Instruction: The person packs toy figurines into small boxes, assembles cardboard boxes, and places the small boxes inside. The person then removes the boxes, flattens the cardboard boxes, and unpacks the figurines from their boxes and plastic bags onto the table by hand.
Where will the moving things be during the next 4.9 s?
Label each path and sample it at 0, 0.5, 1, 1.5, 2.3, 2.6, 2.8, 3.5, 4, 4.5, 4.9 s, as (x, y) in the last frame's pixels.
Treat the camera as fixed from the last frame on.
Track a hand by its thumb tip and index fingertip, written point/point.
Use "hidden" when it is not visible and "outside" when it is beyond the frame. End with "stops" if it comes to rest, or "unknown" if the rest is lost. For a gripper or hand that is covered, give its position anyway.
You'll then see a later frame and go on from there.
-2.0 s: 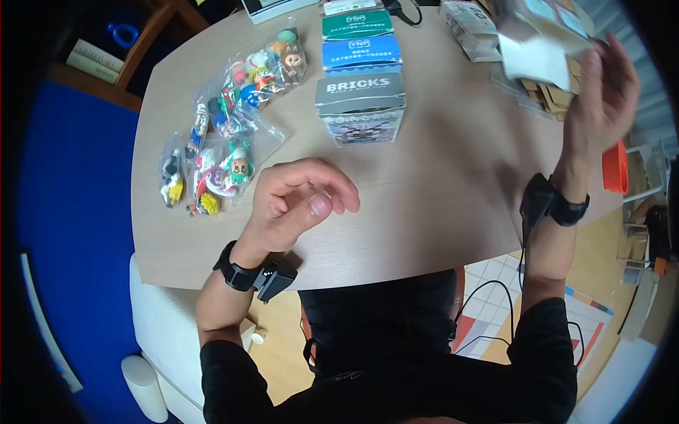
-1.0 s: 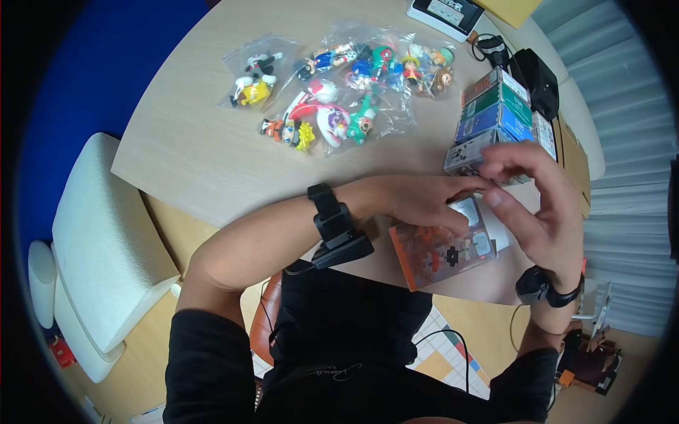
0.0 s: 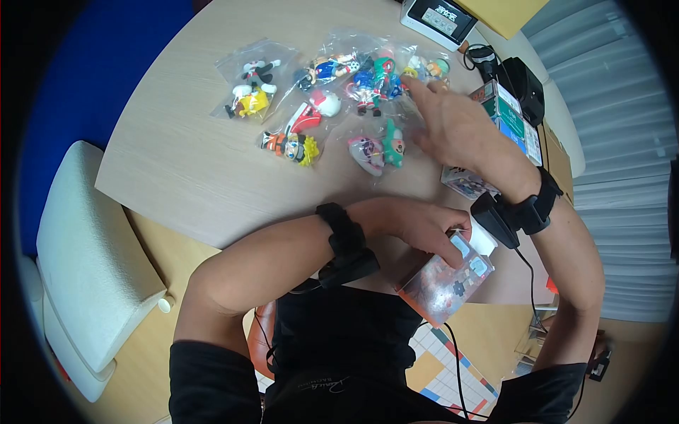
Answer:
orange and silver toy box: (447, 280) (446, 284) (445, 285) (444, 285) (477, 239) (478, 230) (476, 229) (478, 233) (478, 233) (480, 227) (480, 225)
bag with Hello Kitty and Naruto figurines: (299, 129) (298, 128) (299, 142) (294, 156) (552, 200) (563, 214) (547, 216) (504, 224) (496, 215) (488, 211) (492, 210)
left hand: (459, 264)/(459, 243) (456, 260)/(451, 244) (460, 265)/(458, 246) (459, 266)/(462, 239) (470, 251)/(484, 200) (460, 250)/(476, 197) (464, 248)/(478, 195) (467, 249)/(487, 193) (466, 246)/(488, 176) (472, 233)/(487, 194) (467, 224)/(480, 200)
right hand: (417, 126)/(413, 80) (306, 144)/(345, 105) (301, 148)/(321, 108) (301, 140)/(321, 111) (546, 222)/(569, 189) (551, 234)/(579, 219) (535, 240)/(565, 221) (511, 244)/(517, 222) (505, 230)/(515, 226) (538, 220)/(542, 209) (515, 223)/(518, 217)

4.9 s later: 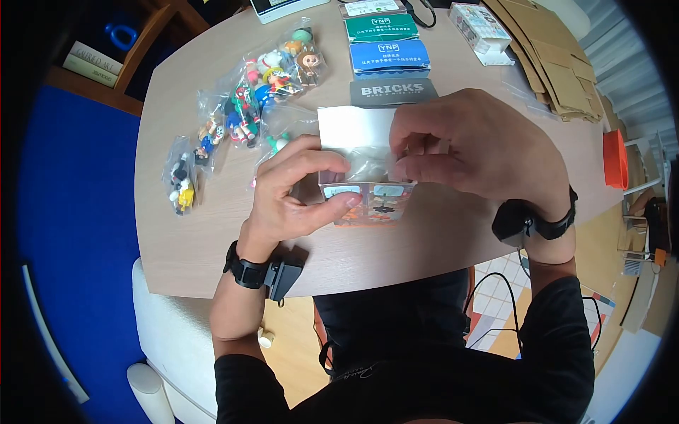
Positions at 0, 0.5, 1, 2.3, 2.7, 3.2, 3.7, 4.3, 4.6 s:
orange and silver toy box: (367, 191) (360, 189) (355, 188) (407, 149) (407, 149) (407, 149) (408, 143) (398, 118) (400, 101)
gray BRICKS box: (392, 92) (392, 92) (392, 92) (396, 91) (390, 88) (391, 95) (384, 95) (380, 77) (381, 62)
blue toy box: (388, 56) (388, 56) (388, 56) (388, 56) (388, 56) (388, 56) (388, 56) (380, 48) (378, 37)
green toy box: (381, 28) (381, 28) (381, 28) (381, 28) (381, 28) (381, 28) (381, 28) (375, 23) (374, 13)
left hand: (353, 197)/(344, 166) (351, 194)/(333, 160) (347, 200)/(329, 138) (371, 119)/(373, 77) (363, 98)/(377, 87) (365, 121)/(371, 105) (372, 155)/(370, 73) (396, 155)/(351, 66) (400, 137)/(351, 61)
right hand: (411, 165)/(420, 149) (398, 171)/(369, 133) (379, 179)/(383, 166) (426, 157)/(421, 90) (420, 101)/(413, 85) (429, 123)/(421, 101) (427, 160)/(412, 96) (419, 138)/(415, 78) (417, 127)/(416, 65)

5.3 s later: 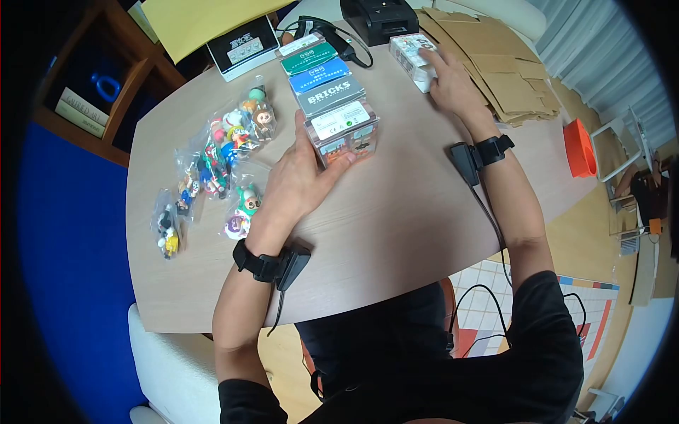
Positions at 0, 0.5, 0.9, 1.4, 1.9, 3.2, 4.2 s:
white patterned toy box: (416, 59) (419, 62) (410, 46) (281, 271) (133, 211) (288, 227) (295, 213)
bag with green and pink figurines: (243, 212) (243, 212) (243, 212) (243, 212) (235, 222) (248, 195) (293, 216)
left hand: (350, 159)/(294, 117) (310, 194)/(282, 148) (267, 203)/(283, 186) (254, 276)/(260, 181) (120, 202)/(125, 208) (282, 242)/(247, 179) (295, 246)/(257, 193)
right hand: (437, 75)/(426, 48) (437, 69)/(437, 57) (446, 30)/(443, 12) (249, 190)/(236, 187) (245, 207)/(208, 197) (276, 204)/(227, 157) (307, 200)/(263, 180)

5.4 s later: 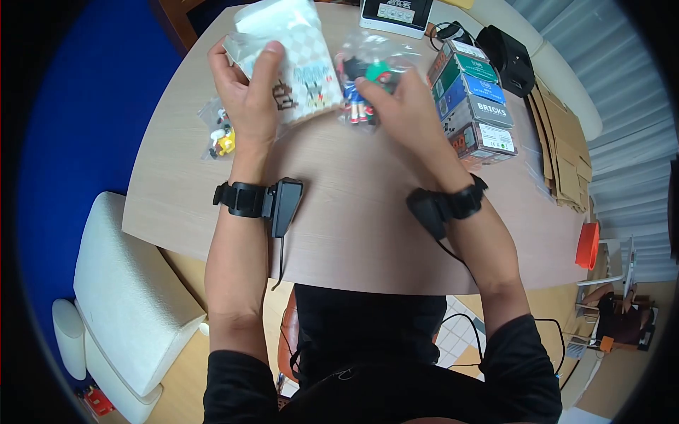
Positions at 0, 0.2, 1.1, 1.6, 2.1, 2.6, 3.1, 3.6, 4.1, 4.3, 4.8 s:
white patterned toy box: (292, 66) (350, 96) (412, 185) (416, 188) (409, 152) (405, 151) (405, 152) (414, 162) (411, 165) (411, 165) (479, 193)
bag with superhero figurines: (366, 85) (458, 66) (403, 90) (347, 98) (342, 102) stops
left hand: (278, 46)/(244, 35) (350, 91)/(312, 50) (408, 185)/(410, 167) (413, 174)/(423, 166) (402, 140)/(410, 112) (423, 165)/(423, 148) (428, 191)/(419, 166) (420, 177)/(425, 93) (420, 167)/(435, 121) (421, 172)/(440, 124) (387, 106)/(391, 99)
right hand: (361, 87)/(382, 78) (449, 67)/(455, 52) (411, 90)/(407, 74) (377, 111)/(366, 89) (474, 133)/(439, 109) (455, 150)/(434, 134) (442, 158)/(425, 138) (451, 160)/(443, 121) (443, 182)/(434, 162) (432, 192)/(430, 165) (505, 207)/(507, 175)

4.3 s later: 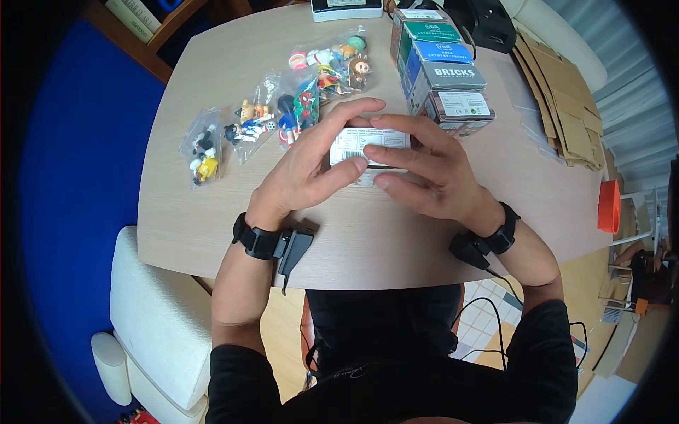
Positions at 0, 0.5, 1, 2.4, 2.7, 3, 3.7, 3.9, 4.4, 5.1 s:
white patterned toy box: (369, 155) (448, 172) (458, 149) stops
bag with superhero figurines: (297, 109) (297, 109) (297, 109) (269, 87) (266, 85) (265, 94) stops
left hand: (366, 163)/(378, 106) (320, 102)/(329, 93) (321, 102)/(319, 93) (293, 98)/(278, 62) (295, 97)/(276, 63) (343, 90)/(325, 60) (373, 112)/(379, 106) stops
right hand: (387, 182)/(371, 155) (475, 186)/(459, 148) (488, 160)/(473, 89) outside outside outside outside outside outside outside

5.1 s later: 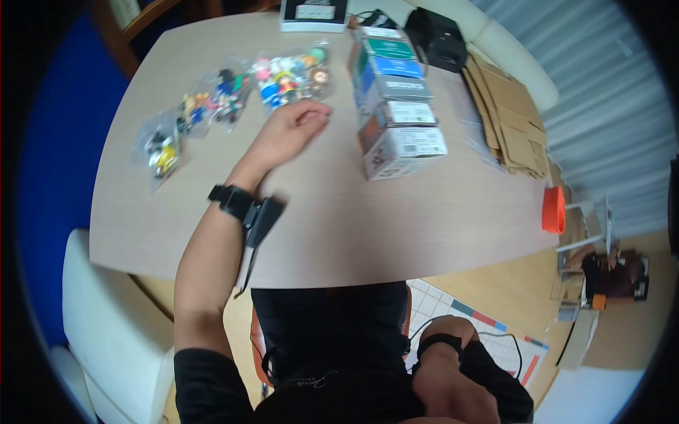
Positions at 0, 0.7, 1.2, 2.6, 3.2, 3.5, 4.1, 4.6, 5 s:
flattened brown cardboard box: (509, 116) (512, 116) (510, 117) (585, 110) (502, 144) (255, 64) (254, 113) (250, 101) (264, 107)
flattened brown cardboard box: hidden hidden hidden (527, 131) (527, 131) (527, 131) (527, 131) (522, 113) (533, 126)
left hand: (325, 119)/(329, 114) (318, 112)/(327, 109) (319, 111)/(326, 107) (320, 115)/(328, 110) (319, 94)/(332, 84) (259, 107)/(284, 94) (212, 86)/(244, 66) (211, 91)/(240, 80) (222, 69)/(248, 64)
right hand: outside (503, 137)/(523, 135) (501, 147)/(524, 136) (593, 129)/(595, 119) (617, 184)/(628, 127) (427, 155)/(439, 82) (482, 135)/(509, 119) (532, 142)/(529, 114) (484, 141)/(494, 116)

